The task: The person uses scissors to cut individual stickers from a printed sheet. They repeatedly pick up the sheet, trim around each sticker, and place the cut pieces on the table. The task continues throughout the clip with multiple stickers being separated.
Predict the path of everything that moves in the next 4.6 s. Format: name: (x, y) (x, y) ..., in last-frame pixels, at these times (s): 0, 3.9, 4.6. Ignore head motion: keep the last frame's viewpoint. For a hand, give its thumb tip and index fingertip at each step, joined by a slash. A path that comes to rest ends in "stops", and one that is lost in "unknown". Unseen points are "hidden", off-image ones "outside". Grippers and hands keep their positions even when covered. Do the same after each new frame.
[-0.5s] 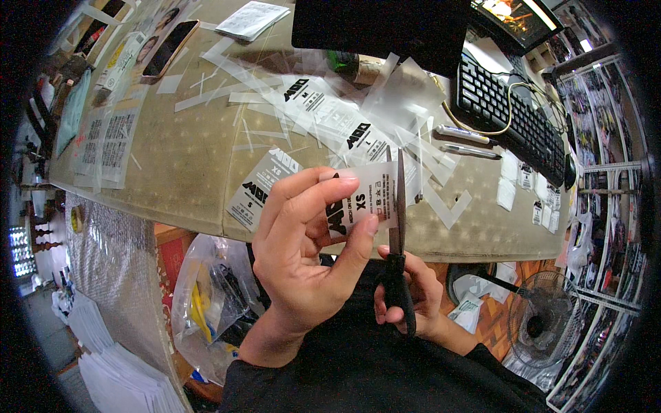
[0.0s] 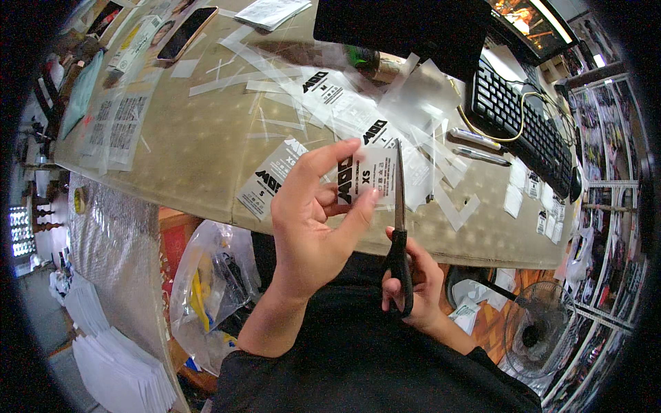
black-handled scissors: (400, 229) (391, 195) (399, 190)
black-print S sticker: (260, 193) (260, 193) (249, 186)
right hand: (378, 284)/(391, 230) (421, 242)/(430, 218) (425, 233)/(434, 217)

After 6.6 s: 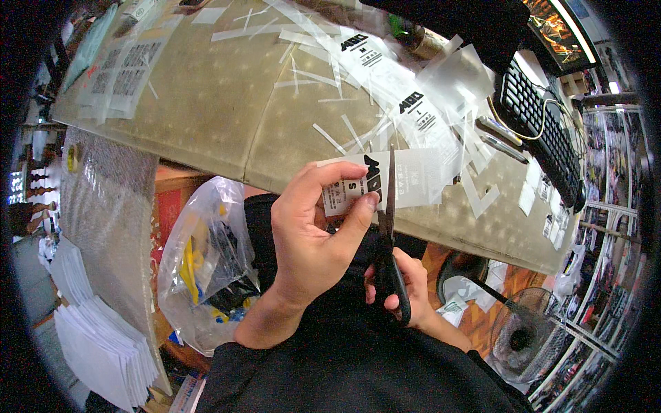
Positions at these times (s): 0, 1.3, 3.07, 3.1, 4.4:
black-handled scissors: (387, 237) (383, 229) (412, 236) (412, 236) (392, 247)
black-print S sticker: (351, 186) (353, 183) (382, 186) (380, 186) (362, 189)
white-print translucent sticker: (415, 177) (402, 173) hidden hidden (411, 169)
left hand: (366, 197)/(359, 173) (366, 193)/(361, 169) (382, 213)/(370, 174) (382, 211)/(369, 173) (374, 201)/(342, 173)
right hand: (373, 302)/(371, 274) (366, 288)/(370, 276) (398, 286)/(397, 281) (396, 287)/(396, 282) (379, 305)/(378, 285)

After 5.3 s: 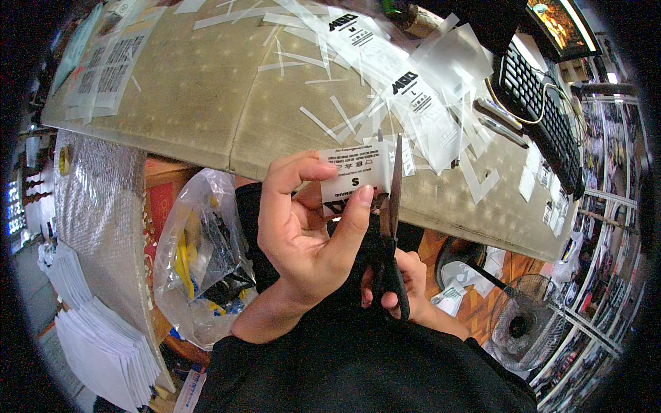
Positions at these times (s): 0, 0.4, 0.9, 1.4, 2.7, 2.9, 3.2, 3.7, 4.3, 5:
black-handled scissors: (388, 237) (389, 237) (388, 235) (389, 225) (441, 183) (472, 181) (571, 219) (557, 199) (582, 226) (464, 217)
black-print S sticker: (354, 181) (353, 180) (353, 174) (366, 167) (419, 205) (442, 208) (544, 221) hidden hidden hidden
white-print translucent sticker: (406, 157) (406, 157) (406, 157) (406, 157) (406, 157) (406, 157) (406, 157) (406, 157) (406, 157) (401, 122)
left hand: (363, 191)/(327, 163) (362, 192)/(322, 165) (363, 189)/(324, 157) (375, 176)/(345, 146) (411, 211)/(431, 183) (417, 201)/(429, 164) (389, 178)/(388, 140) (353, 152)/(350, 127) (386, 168)/(384, 136) (376, 149)/(342, 76)
right hand: (376, 301)/(372, 280) (379, 303)/(373, 282) (369, 298)/(372, 278) (367, 279)/(379, 272) (438, 232)/(455, 212) (464, 226)/(474, 210) (547, 224)/(550, 227) (548, 215)/(555, 214) (567, 233)/(570, 231) (439, 266)/(439, 252)

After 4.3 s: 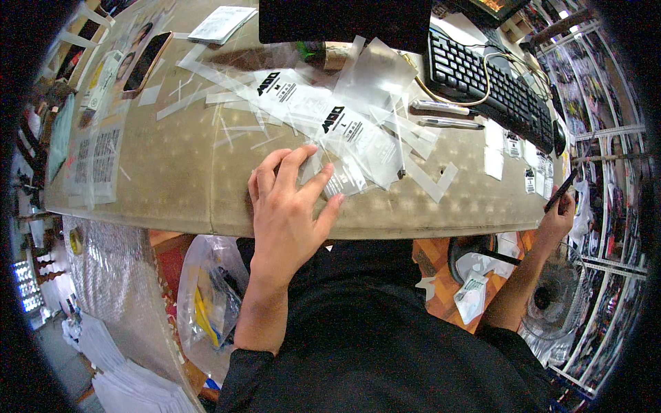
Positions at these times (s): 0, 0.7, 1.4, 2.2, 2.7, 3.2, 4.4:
black-handled scissors: (569, 180) (424, 219) (416, 218) (413, 227) (372, 250) (368, 250) (372, 241)
white-print translucent sticker: (341, 179) (316, 166) (282, 196) (330, 194) (307, 201) (315, 203) (320, 203)
left hand: (336, 199)/(326, 172) (312, 189)/(268, 140) (266, 198)/(250, 172) (319, 192)/(305, 173) (312, 206)/(302, 186) (322, 219)/(306, 197) (330, 218)/(315, 193)
right hand: (556, 193)/(558, 190) (408, 270)/(411, 257) (410, 271)/(405, 250) (405, 275)/(405, 261) (385, 298)/(379, 282) (371, 303)/(369, 287) (360, 298)/(371, 284)

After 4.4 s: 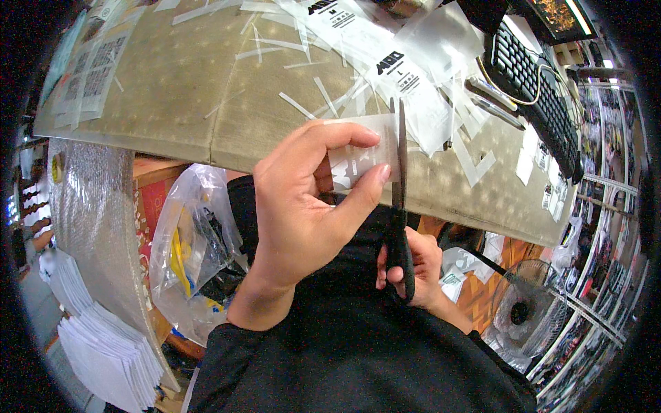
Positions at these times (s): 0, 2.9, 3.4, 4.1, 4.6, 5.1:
black-handled scissors: (399, 212) (595, 233) (548, 167) (543, 165) (552, 166) (380, 151)
long M and L sticker strip: (373, 47) (373, 47) (373, 47) (365, 41) hidden (220, 101)
left hand: (370, 172)/(362, 136) outside (303, 22)/outside (281, 1)/outside unknown
right hand: (375, 275)/(385, 260) (565, 225)/(564, 228) (511, 181)/(512, 180) (505, 177)/(506, 178) (510, 192)/(505, 184) (352, 217)/(358, 197)

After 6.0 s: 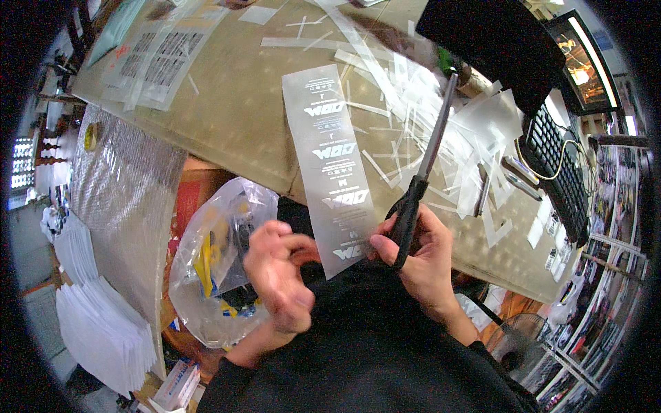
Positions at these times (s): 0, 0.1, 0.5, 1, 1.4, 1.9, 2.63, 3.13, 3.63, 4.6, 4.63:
black-handled scissors: (419, 183) (415, 182) (418, 192) (363, 232) (395, 177) (463, 140) (433, 243) (438, 237) stops
long M and L sticker strip: (330, 165) (331, 168) (322, 171) (321, 167) (304, 152) (334, 167) (328, 154) (325, 165) stops
left hand: (322, 288)/(277, 234) (319, 274)/(277, 212) (332, 259)/(316, 214) (303, 253)/(310, 199) (307, 297)/(299, 175) (386, 248)/(378, 189) (412, 184)/(393, 143) (424, 197)/(410, 160) (420, 196)/(403, 153) (443, 199)/(427, 164) (444, 199)/(428, 165)
right hand: (374, 240)/(387, 227) (370, 243)/(383, 231) (374, 249)/(387, 235) (360, 270)/(381, 246) (366, 219)/(380, 199) (425, 214)/(409, 200) (437, 321)/(411, 280) (432, 319)/(412, 276) (429, 320)/(413, 280) (421, 310)/(411, 276) (421, 310)/(411, 276)

